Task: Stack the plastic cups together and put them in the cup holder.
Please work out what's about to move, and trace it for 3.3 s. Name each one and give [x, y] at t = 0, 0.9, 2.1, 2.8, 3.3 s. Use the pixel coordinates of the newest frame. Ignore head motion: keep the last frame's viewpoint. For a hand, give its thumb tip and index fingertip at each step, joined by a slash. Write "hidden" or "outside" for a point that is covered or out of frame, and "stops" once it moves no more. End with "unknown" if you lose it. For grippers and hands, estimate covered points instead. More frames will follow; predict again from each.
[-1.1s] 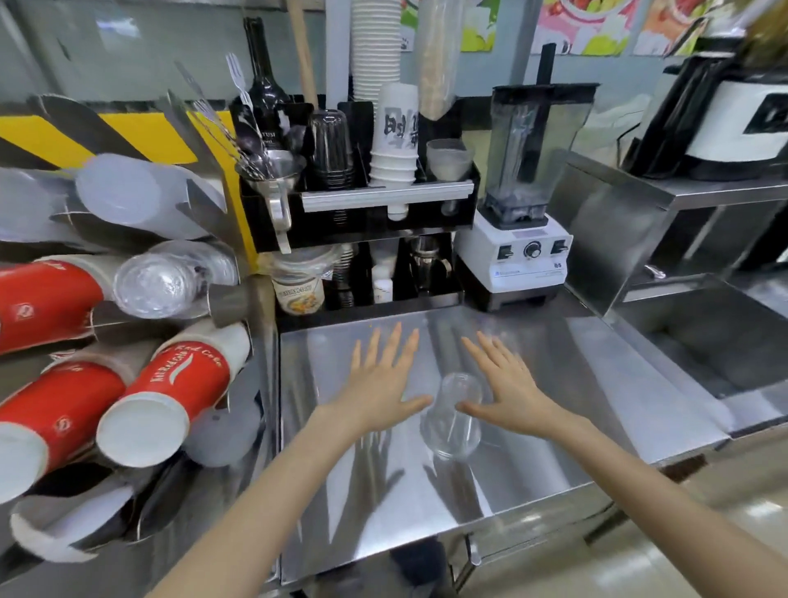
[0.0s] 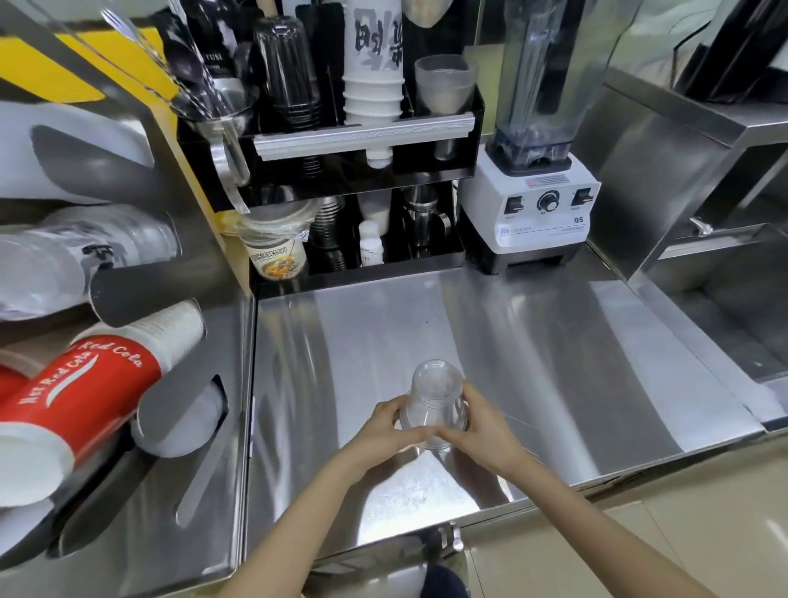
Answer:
clear plastic cup: [435, 401] [401, 420] outside outside outside
left hand: [437, 429]/[425, 399] [395, 399]/[399, 397] outside outside outside
right hand: [427, 428]/[439, 377] [397, 440]/[406, 380] [47, 268]/[41, 221] [79, 248]/[67, 205] [72, 261]/[69, 231]

